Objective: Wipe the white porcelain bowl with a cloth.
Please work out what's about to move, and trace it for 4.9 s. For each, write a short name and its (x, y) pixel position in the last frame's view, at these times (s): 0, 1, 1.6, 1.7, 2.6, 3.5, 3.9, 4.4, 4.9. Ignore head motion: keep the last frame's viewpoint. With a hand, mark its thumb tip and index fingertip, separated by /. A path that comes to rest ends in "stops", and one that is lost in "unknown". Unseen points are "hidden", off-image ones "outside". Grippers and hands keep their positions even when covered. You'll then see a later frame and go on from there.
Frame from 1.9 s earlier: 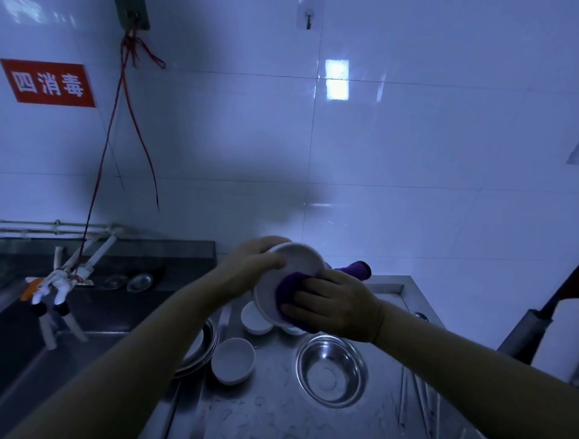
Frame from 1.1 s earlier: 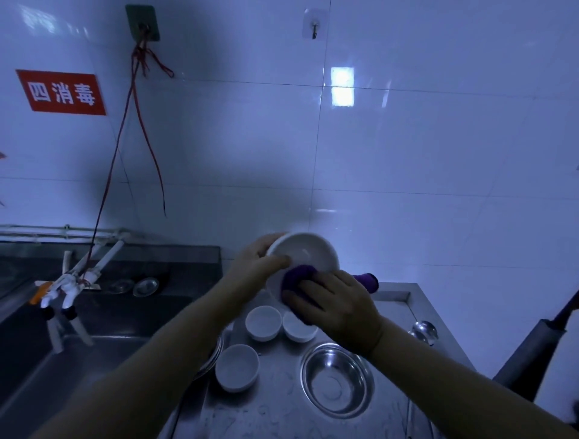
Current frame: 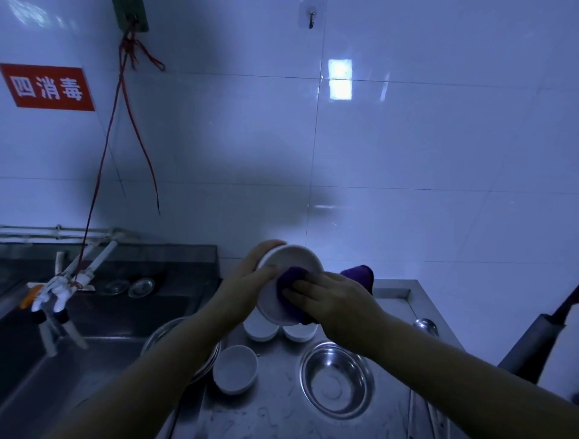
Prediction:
white porcelain bowl: (289, 283) (283, 320) (295, 309) (295, 297) (295, 265) (285, 260) (293, 267) (281, 241) (275, 244)
purple cloth: (295, 285) (292, 313) (344, 320) (350, 304) (323, 315) (305, 268) (320, 275) (302, 252) (306, 246)
left hand: (279, 269)/(291, 248) (288, 280)/(287, 283) (284, 320)/(285, 320) (283, 309)/(289, 306) (271, 268)/(284, 255) (264, 259)/(278, 249) (277, 269)/(291, 257) (265, 244)/(274, 238) (276, 250)/(288, 241)
right hand: (311, 304)/(288, 290) (303, 318)/(297, 321) (326, 312)/(314, 283) (335, 288)/(341, 254) (337, 268)/(326, 247) (311, 276)/(301, 257) (326, 232)/(309, 223) (288, 277)/(282, 247) (290, 269)/(287, 243)

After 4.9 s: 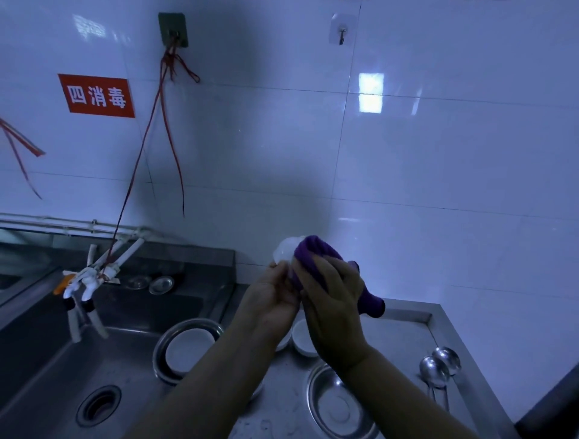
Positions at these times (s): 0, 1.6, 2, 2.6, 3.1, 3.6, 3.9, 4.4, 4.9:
white porcelain bowl: (289, 255) (190, 330) (189, 337) (188, 347) stops
white porcelain bowl: (244, 378) (244, 378) (244, 378) (244, 378) (243, 377) (318, 417) outside (417, 386) (433, 353)
purple cloth: (318, 261) (312, 359) (302, 370) (288, 394) (317, 437) outside outside outside (460, 381)
left hand: (288, 262)/(302, 254) (189, 333)/(194, 334) unknown
right hand: (301, 282)/(299, 256) (312, 320)/(300, 315) (308, 331)/(297, 327) (306, 351)/(295, 342) (346, 393)/(331, 377) (415, 420)/(402, 401) outside/(476, 431) (508, 421)/(512, 422) (441, 412)/(428, 386)

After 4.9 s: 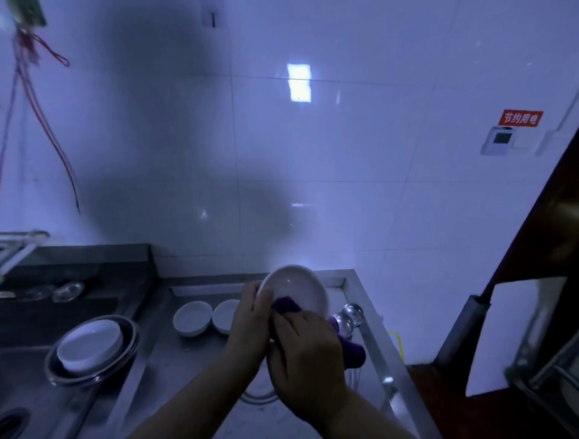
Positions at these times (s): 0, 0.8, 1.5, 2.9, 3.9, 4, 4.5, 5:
white porcelain bowl: (293, 298) (306, 284) (298, 292) (281, 303) (228, 283) (226, 277) (223, 306) (256, 281)
purple cloth: (289, 310) (300, 304) (291, 315) (284, 318) (227, 281) (245, 291) (229, 290) (260, 288)
left hand: (268, 282)/(277, 286) (288, 278)/(290, 257) (282, 288)/(291, 265) (269, 294)/(285, 266) (213, 272)/(227, 254) (211, 266)/(223, 251) (213, 290)/(242, 277) (246, 265)/(236, 245)
right hand: (269, 337)/(265, 319) (279, 329)/(282, 309) (282, 336)/(281, 315) (285, 325)/(277, 320) (233, 320)/(208, 277) (226, 327)/(197, 289) (243, 293)/(226, 295) (263, 309)/(258, 300)

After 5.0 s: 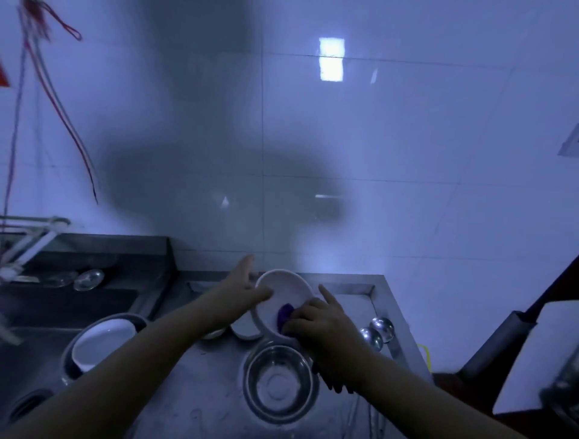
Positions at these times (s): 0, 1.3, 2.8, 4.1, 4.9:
white porcelain bowl: (283, 305) (308, 263) (301, 254) (310, 275) (170, 320)
purple cloth: (288, 317) (333, 305) (324, 299) (347, 306) (265, 354)
left hand: (273, 289)/(261, 261) (289, 271)/(303, 256) (277, 262)/(293, 250) (288, 279)/(304, 272) (141, 339)/(155, 327)
right hand: (290, 343)/(285, 332) (351, 242)/(332, 235) (338, 249)/(328, 230) (357, 266)/(345, 246) (240, 318)/(234, 327)

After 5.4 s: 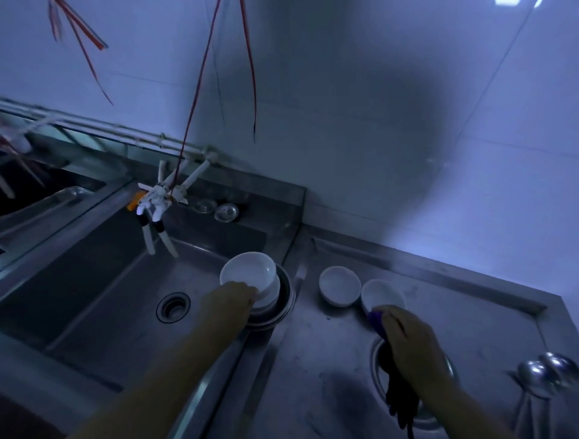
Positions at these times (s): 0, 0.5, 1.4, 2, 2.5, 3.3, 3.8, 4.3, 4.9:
white porcelain bowl: (296, 289) (256, 278) stops
white porcelain bowl: (339, 286) (339, 286) (337, 286) (363, 301) (470, 325) outside outside outside outside
purple cloth: (394, 371) (386, 366) (431, 390) (470, 412) outside outside outside outside outside
right hand: (389, 321)/(374, 320) (384, 318)/(371, 318) (438, 350)/(422, 342) (467, 355)/(454, 350) (574, 377)/outside outside outside outside outside

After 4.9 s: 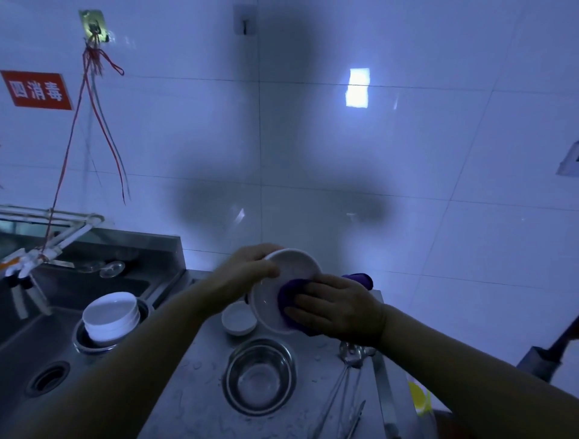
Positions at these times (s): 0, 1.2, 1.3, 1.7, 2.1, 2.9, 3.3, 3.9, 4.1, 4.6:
white porcelain bowl: (285, 290) (291, 265) (288, 281) (287, 253) (281, 278) (272, 299) (267, 311) (282, 297) (281, 302) (281, 293)
purple cloth: (295, 299) (287, 288) (292, 298) (280, 281) (284, 293) (279, 303) (277, 308) (302, 306) (328, 312) (297, 259)
left hand: (279, 268)/(297, 256) (274, 258)/(284, 238) (277, 266)/(294, 250) (268, 253)/(268, 231) (273, 258)/(281, 241) unknown
right hand: (296, 301)/(289, 300) (282, 298)/(280, 288) (291, 304)/(285, 298) (266, 292)/(269, 273) (279, 306)/(277, 297) unknown

